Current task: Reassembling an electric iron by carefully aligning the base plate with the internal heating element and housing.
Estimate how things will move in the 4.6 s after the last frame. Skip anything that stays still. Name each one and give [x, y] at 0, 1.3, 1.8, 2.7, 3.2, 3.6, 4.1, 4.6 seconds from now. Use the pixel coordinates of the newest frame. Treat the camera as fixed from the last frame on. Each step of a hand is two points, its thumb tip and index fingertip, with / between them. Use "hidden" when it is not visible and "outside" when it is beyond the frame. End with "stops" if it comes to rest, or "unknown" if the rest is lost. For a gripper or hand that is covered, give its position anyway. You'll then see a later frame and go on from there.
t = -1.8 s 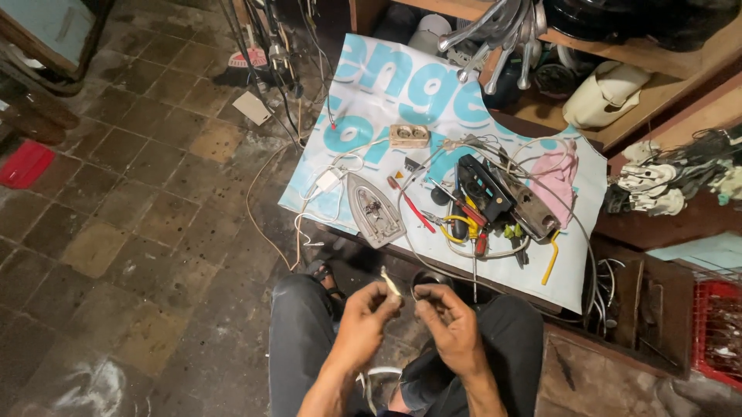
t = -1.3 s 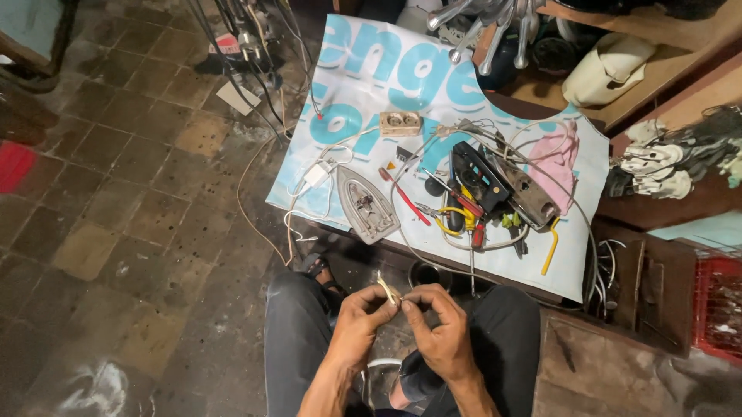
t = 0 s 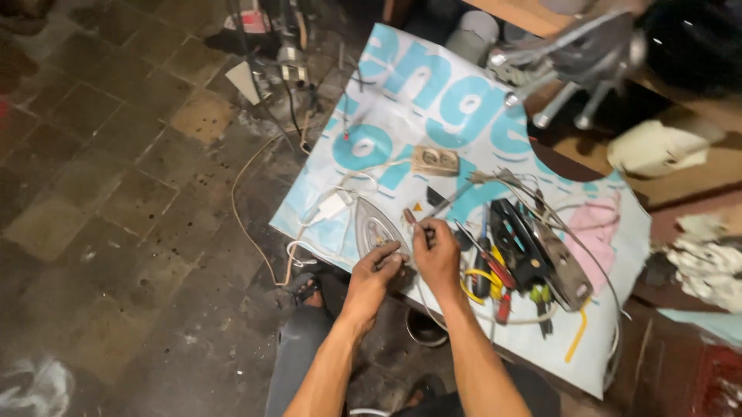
grey iron soleplate with heating element: [377, 229] [377, 229] [387, 243] [387, 252] [390, 245] [390, 250] [373, 265] [348, 306]
black plastic iron housing: [518, 244] [518, 244] [518, 244] [518, 244] [540, 227] [532, 253] [499, 272] [407, 293]
left hand: [399, 259]/[399, 246] [350, 256]/[352, 249] [365, 276]/[368, 272] [368, 243]/[385, 246] [368, 243]/[387, 239] [359, 246]/[393, 234] [354, 264]/[384, 249] [327, 297]/[371, 281]
right hand: [417, 230]/[420, 227] [405, 204]/[407, 194] [379, 289]/[415, 258] [490, 266]/[518, 253] [549, 242]/[561, 235] [553, 258]/[547, 260] [513, 281]/[496, 278] [434, 301]/[415, 294]

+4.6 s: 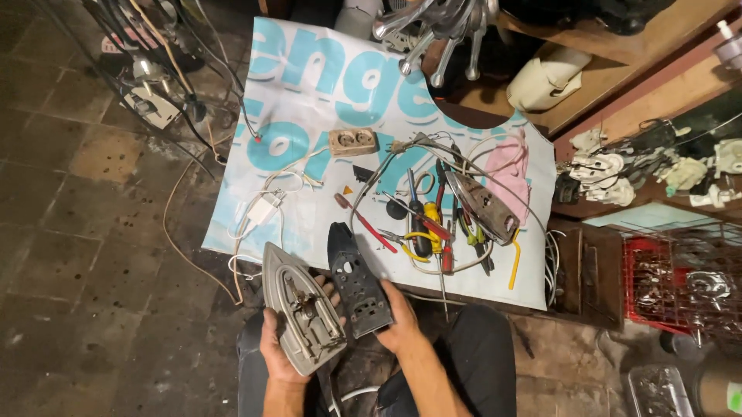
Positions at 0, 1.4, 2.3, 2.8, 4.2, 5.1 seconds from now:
grey iron soleplate with heating element: [301, 310] [292, 303] [273, 293] [272, 294] [281, 292] [289, 293]
black plastic iron housing: [357, 281] [339, 273] [316, 260] [315, 260] [320, 259] [326, 259]
red-handled screwdriver: [429, 224] [429, 224] [429, 224] [412, 200] [445, 223] [445, 223]
left hand: [269, 308]/[313, 280] [254, 307]/[287, 264] [235, 301]/[266, 255] [235, 301]/[264, 255] [246, 301]/[280, 256] [254, 300]/[292, 257]
right hand: [382, 281]/[364, 279] [409, 271]/[406, 264] [375, 194]/[379, 191] [411, 208]/[416, 192] [360, 252]/[360, 243] [352, 288]/[350, 274]

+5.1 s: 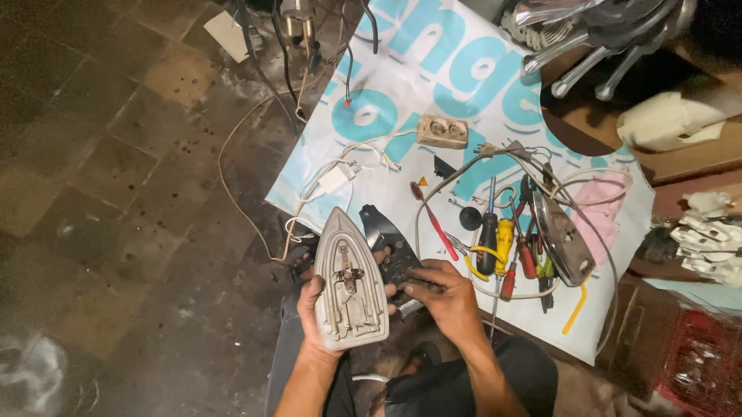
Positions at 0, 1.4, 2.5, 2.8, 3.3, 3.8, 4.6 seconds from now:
black plastic iron housing: [393, 255] [396, 258] [402, 255] [404, 255] stops
right hand: [408, 291]/[408, 274] [411, 290]/[412, 278] [413, 291]/[415, 279] [413, 293]/[417, 279] [414, 296]/[423, 284] stops

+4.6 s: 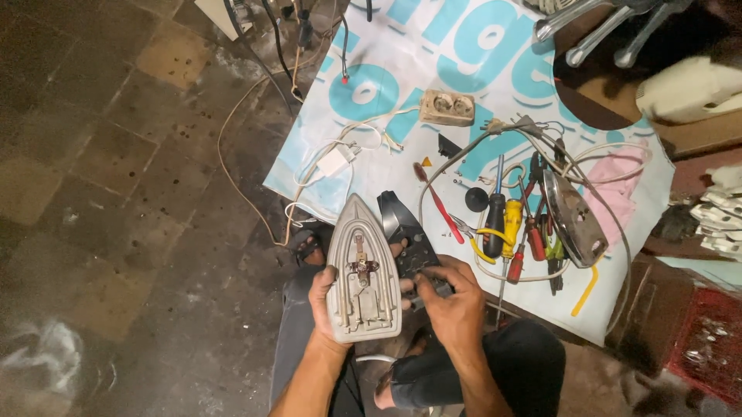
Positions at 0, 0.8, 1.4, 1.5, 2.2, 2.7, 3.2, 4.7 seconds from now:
grey iron soleplate with heating element: [363, 271] [360, 269] [359, 276] [360, 281] [362, 297] [371, 313] [367, 287] [411, 286]
black plastic iron housing: [409, 243] [412, 256] [411, 261] [411, 263] [423, 288] [419, 297] [405, 288] [410, 301]
left hand: [327, 270]/[372, 231] [325, 264]/[373, 232] [324, 271]/[370, 237] [325, 275]/[373, 240] [326, 287]/[381, 252] [340, 282]/[406, 289] [383, 305]/[375, 273] [457, 321]/[378, 270]
right hand: [420, 282]/[423, 276] [444, 271]/[432, 262] [420, 294]/[428, 272] [421, 294]/[428, 274] [454, 290]/[413, 279] [453, 332]/[399, 298] [430, 324]/[387, 299] [417, 337]/[394, 314]

